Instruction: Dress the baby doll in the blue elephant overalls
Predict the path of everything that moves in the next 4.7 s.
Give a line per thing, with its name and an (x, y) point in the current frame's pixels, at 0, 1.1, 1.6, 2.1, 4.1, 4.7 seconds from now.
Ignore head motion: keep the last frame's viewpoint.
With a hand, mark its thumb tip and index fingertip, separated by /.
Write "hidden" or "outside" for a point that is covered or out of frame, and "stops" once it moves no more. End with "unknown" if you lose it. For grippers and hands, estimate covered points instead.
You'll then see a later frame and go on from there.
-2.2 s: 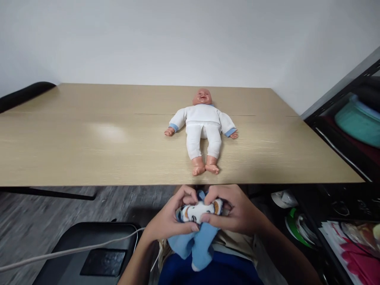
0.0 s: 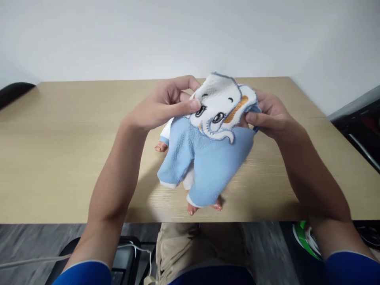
blue elephant overalls: (211, 142) (210, 143) (208, 149) (202, 132) (206, 149) (208, 177)
left hand: (199, 100)/(195, 102) (217, 130)/(222, 106) (201, 108)/(196, 112) (200, 116)/(203, 106) (189, 176)/(185, 159) (201, 179)/(197, 178)
right hand: (242, 118)/(230, 113) (236, 101)/(226, 112) (228, 154)/(224, 143) (220, 154)/(214, 140) (213, 159)/(200, 142) (205, 202)/(196, 177)

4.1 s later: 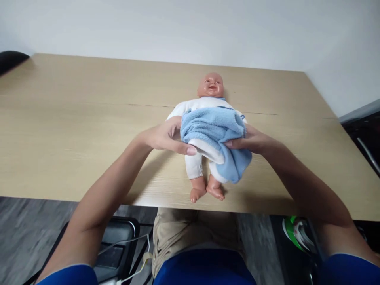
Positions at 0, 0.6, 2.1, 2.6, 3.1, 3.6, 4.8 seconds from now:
blue elephant overalls: (215, 139) (214, 168) (213, 166) (206, 171) (204, 168) (205, 150) (213, 147)
left hand: (197, 165)/(193, 147) (207, 169)/(202, 168) (205, 169)/(200, 165) (196, 176)/(194, 171) (192, 173)/(189, 169) (192, 155)/(187, 149) (194, 128)/(189, 134)
right hand: (222, 149)/(208, 132) (210, 192)/(201, 167) (217, 174)/(222, 175) (208, 176)/(208, 165) (208, 174)/(205, 159) (209, 159)/(206, 146) (229, 158)/(237, 151)

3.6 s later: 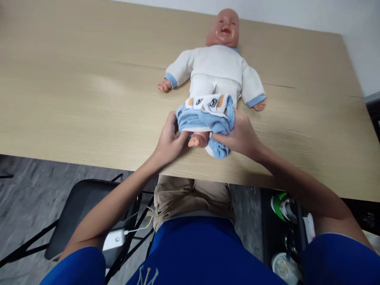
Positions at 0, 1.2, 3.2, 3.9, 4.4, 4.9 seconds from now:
blue elephant overalls: (208, 121) (217, 118) (232, 118) (236, 112) (227, 142) (229, 144)
baby doll: (216, 79) (216, 79) (216, 79) (216, 79) (216, 79) (219, 87)
left hand: (194, 125)/(188, 118) (198, 93)/(191, 102) (229, 130)/(226, 129) (236, 123)/(225, 120) (222, 139)/(235, 127) (225, 145)/(233, 126)
right hand: (211, 132)/(209, 117) (234, 131)/(242, 125) (249, 122)/(237, 120) unknown

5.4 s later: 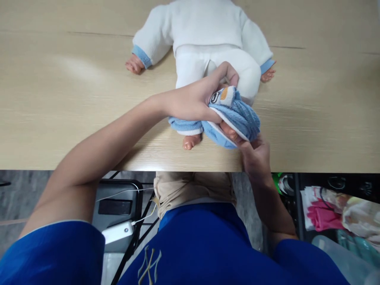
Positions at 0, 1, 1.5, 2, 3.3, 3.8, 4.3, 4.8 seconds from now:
blue elephant overalls: (226, 119) (210, 105) (205, 96) (204, 86) (206, 89) (207, 82) (206, 88) (206, 80)
baby doll: (211, 51) (204, 50) (204, 50) (205, 53) (207, 66) (208, 61) (208, 67) (207, 62)
left hand: (229, 127)/(231, 93) (190, 104)/(183, 93) (180, 76)/(178, 86) (179, 43)/(173, 54) (172, 63)/(168, 66) (171, 47)/(175, 58) (175, 63)/(166, 66) (171, 72)/(172, 64)
right hand: (230, 133)/(235, 130) (241, 89)/(244, 85) (236, 65)/(232, 74) (234, 60)/(240, 63) (236, 70)/(240, 71) (240, 50)/(234, 59) (235, 84)/(241, 68) (238, 67)/(233, 64)

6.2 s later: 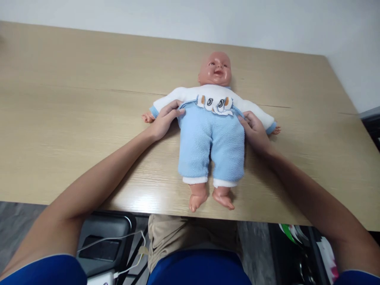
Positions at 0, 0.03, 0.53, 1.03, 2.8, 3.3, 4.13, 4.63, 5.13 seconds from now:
blue elephant overalls: (212, 138) (212, 138) (212, 138) (213, 136) (220, 131) (216, 132) stops
left hand: (185, 108)/(182, 113) (185, 108)/(182, 114) (191, 115)/(182, 119) (188, 108)/(188, 111) (193, 113)/(190, 122) (190, 109)/(188, 120) (182, 101)/(185, 108) (184, 100)/(185, 103) (182, 102)/(184, 110)
right hand: (237, 115)/(238, 121) (237, 115)/(238, 122) (235, 122)/(239, 130) (243, 111)/(236, 110) unknown

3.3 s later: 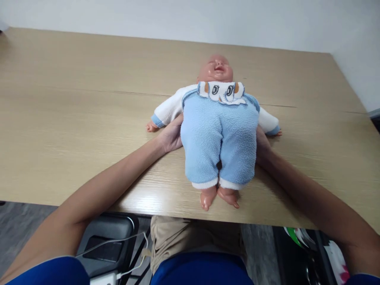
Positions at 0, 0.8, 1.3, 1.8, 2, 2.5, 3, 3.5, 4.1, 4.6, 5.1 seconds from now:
blue elephant overalls: (220, 132) (219, 132) (220, 133) (219, 135) (219, 135) (219, 136) (218, 138) (218, 137) (216, 139) (214, 139) (213, 138)
left hand: (194, 109)/(191, 120) (185, 101)/(189, 108) (188, 100)/(189, 103) (186, 102)/(188, 110) (185, 103)/(185, 113) (185, 105)/(185, 114) (185, 104)/(185, 109) (182, 101)/(182, 103) (185, 103)/(186, 108) (180, 101)/(181, 103) (180, 112)/(178, 106)
right hand: (242, 116)/(238, 121) (246, 114)/(244, 122) (247, 114)/(249, 126) (250, 116)/(252, 125) (248, 117)/(251, 125) (248, 117)/(251, 124) (247, 120)/(255, 122) (258, 93)/(256, 112) (232, 36)/(234, 86) (174, 103)/(169, 89) (198, 87)/(182, 79)

